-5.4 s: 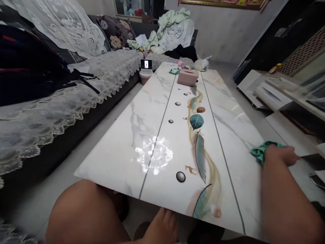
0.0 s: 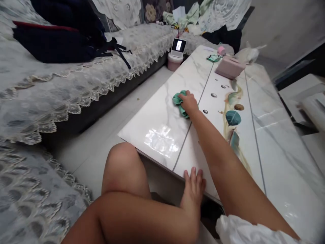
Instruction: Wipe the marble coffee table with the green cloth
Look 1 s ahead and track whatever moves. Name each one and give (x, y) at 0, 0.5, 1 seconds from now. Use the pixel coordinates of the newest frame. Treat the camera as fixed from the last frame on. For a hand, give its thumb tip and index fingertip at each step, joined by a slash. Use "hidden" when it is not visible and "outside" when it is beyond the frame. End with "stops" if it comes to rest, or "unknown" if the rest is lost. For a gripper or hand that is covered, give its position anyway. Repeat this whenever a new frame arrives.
green cloth: (181, 103) (197, 110) (200, 146)
left hand: (192, 197)/(202, 182) (195, 194)/(200, 180) (185, 192)/(198, 175)
right hand: (183, 102)/(179, 97) (194, 108)/(193, 104) (196, 149)/(191, 139)

